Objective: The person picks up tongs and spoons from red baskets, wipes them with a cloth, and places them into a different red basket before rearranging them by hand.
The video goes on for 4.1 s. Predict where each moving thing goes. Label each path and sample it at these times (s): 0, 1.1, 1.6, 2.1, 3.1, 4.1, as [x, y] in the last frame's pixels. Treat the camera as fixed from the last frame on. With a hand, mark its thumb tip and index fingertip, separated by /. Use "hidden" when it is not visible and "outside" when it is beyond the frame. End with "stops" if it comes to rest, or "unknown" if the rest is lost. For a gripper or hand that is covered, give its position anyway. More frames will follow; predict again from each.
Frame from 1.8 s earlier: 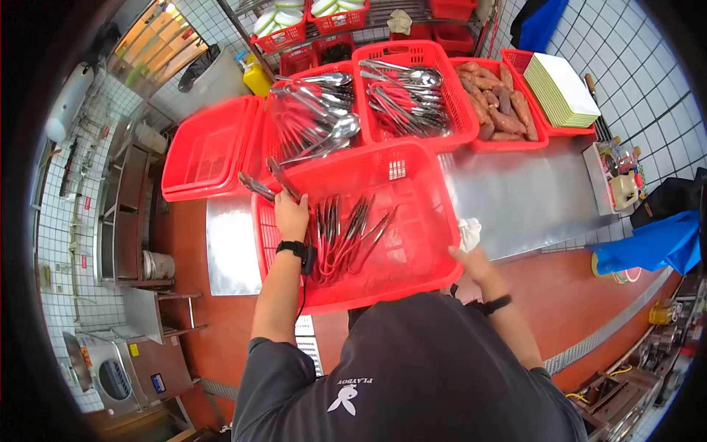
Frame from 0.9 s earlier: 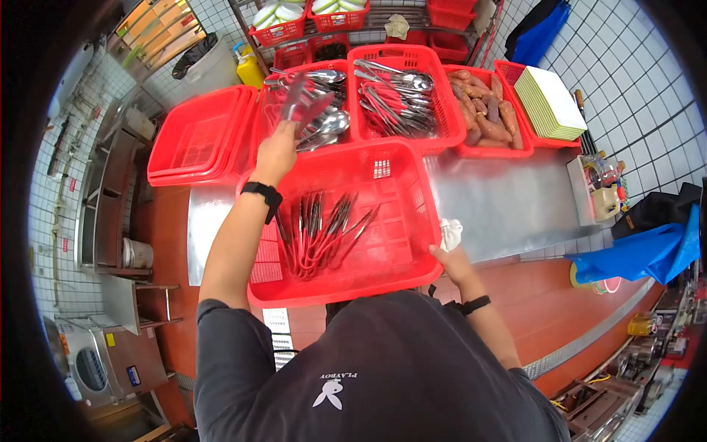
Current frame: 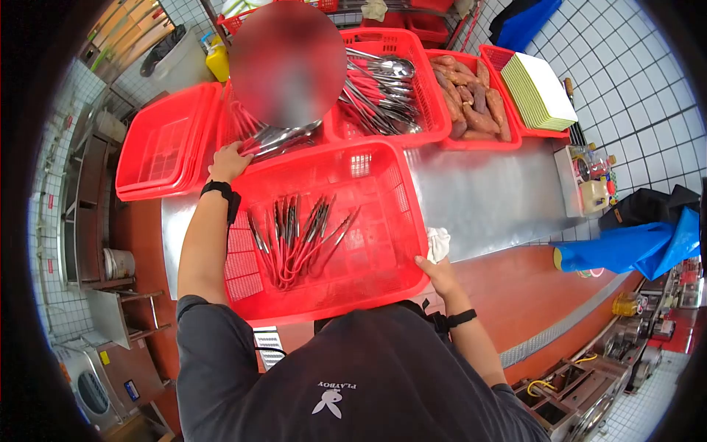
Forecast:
white cloth: [437, 244] [467, 202] [395, 248] [469, 224] [442, 256] [494, 262]
red-handled metal tongs: [271, 140] [365, 194] [415, 214] [420, 250] [404, 238] [343, 252]
left hand: [252, 156]/[242, 143] [340, 246]/[329, 231] [391, 276]/[379, 246] [376, 292]/[378, 275] [372, 313]/[383, 281] [333, 278]/[312, 247]
right hand: [415, 259]/[423, 231] [528, 251]/[484, 197] [403, 251]/[404, 215] [442, 237]/[434, 222] [444, 251]/[442, 225] [512, 263]/[510, 263]

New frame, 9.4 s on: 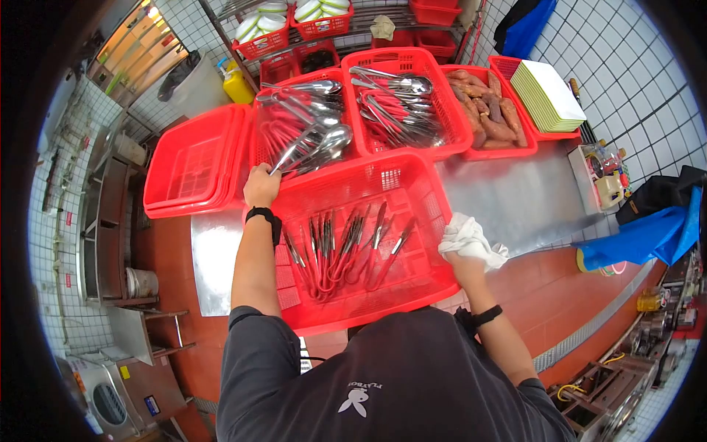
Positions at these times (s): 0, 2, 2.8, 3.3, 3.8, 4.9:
white cloth: [471, 241] [477, 281] [513, 256] [512, 253] [613, 232] [545, 245]
steel tongs: [296, 149] [479, 260] [377, 248] [385, 252] stops
left hand: [277, 171]/[270, 172] [439, 307]/[436, 289] [365, 287]/[355, 271] [375, 296]/[369, 283] [369, 290]/[368, 283] [364, 288]/[364, 281]
right hand: [446, 245]/[450, 238] [478, 263]/[486, 249] [539, 250]/[542, 237] [537, 248]/[539, 234] [606, 267]/[635, 248] [578, 234]/[568, 219]

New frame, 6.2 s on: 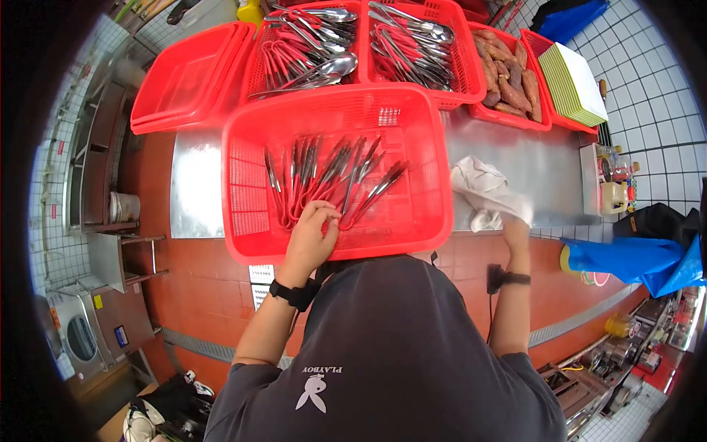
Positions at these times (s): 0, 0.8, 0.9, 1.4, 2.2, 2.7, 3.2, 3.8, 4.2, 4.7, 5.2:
white cloth: [487, 192] [497, 197] [496, 196] [485, 204] [506, 181] [493, 170] [490, 156] [483, 181] [481, 186] [444, 188] [448, 185]
right hand: [503, 212]/[506, 203] [468, 225]/[488, 210] [469, 224]/[489, 208] [502, 206]/[497, 195] [515, 196]/[515, 196] [486, 197]/[509, 175] [471, 180]/[490, 150] [474, 200]/[485, 181] [477, 211]/[483, 189] [436, 214]/[461, 185] [437, 214]/[479, 196]

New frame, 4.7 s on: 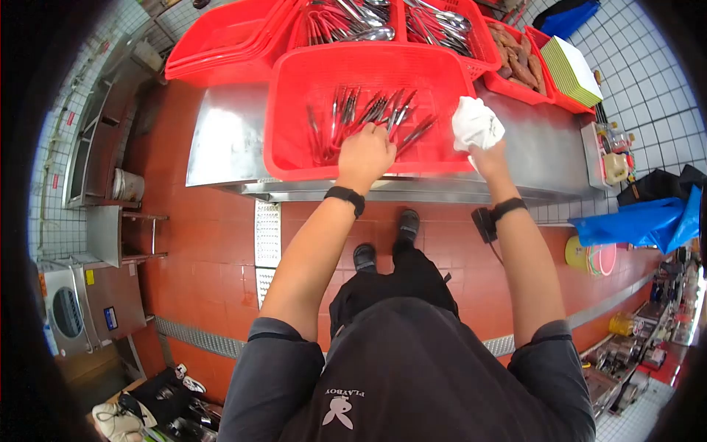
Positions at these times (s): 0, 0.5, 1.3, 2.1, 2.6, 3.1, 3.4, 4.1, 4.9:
right hand: [470, 146]/[490, 124] [470, 150]/[504, 136] [472, 148]/[502, 131] [472, 146]/[499, 138] [472, 145]/[499, 135] [470, 143]/[496, 134] [471, 144]/[495, 138] [470, 147]/[498, 137] [472, 145]/[493, 131]

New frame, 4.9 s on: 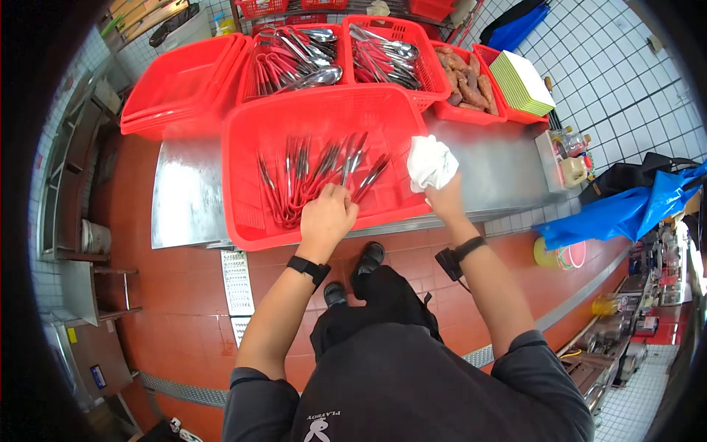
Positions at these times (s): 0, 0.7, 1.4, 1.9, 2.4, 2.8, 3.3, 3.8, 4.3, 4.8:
white cloth: [431, 164] [437, 168] [434, 171] [435, 172] [452, 295] [453, 322] [463, 277] [458, 125] [402, 141] [411, 148]
red-handled metal tongs: hidden hidden hidden hidden [313, 81] [306, 77] [251, 75] [336, 73] [396, 134] [408, 144]
left hand: [348, 203]/[342, 202] [346, 198]/[344, 195] [346, 197]/[345, 194] [307, 64]/[308, 56] [291, 90]/[292, 88] [279, 89]/[282, 85] [242, 80]/[254, 69] [319, 101]/[320, 80] [383, 165]/[391, 129] [402, 188]/[401, 138]
right hand: [427, 185]/[448, 167] [448, 177]/[453, 160] [453, 170]/[453, 166] [456, 181]/[456, 169] [449, 315]/[460, 307] [443, 323]/[450, 317] [460, 292]/[467, 275] [481, 138]/[457, 128] [408, 146]/[393, 137] [416, 145]/[403, 137]

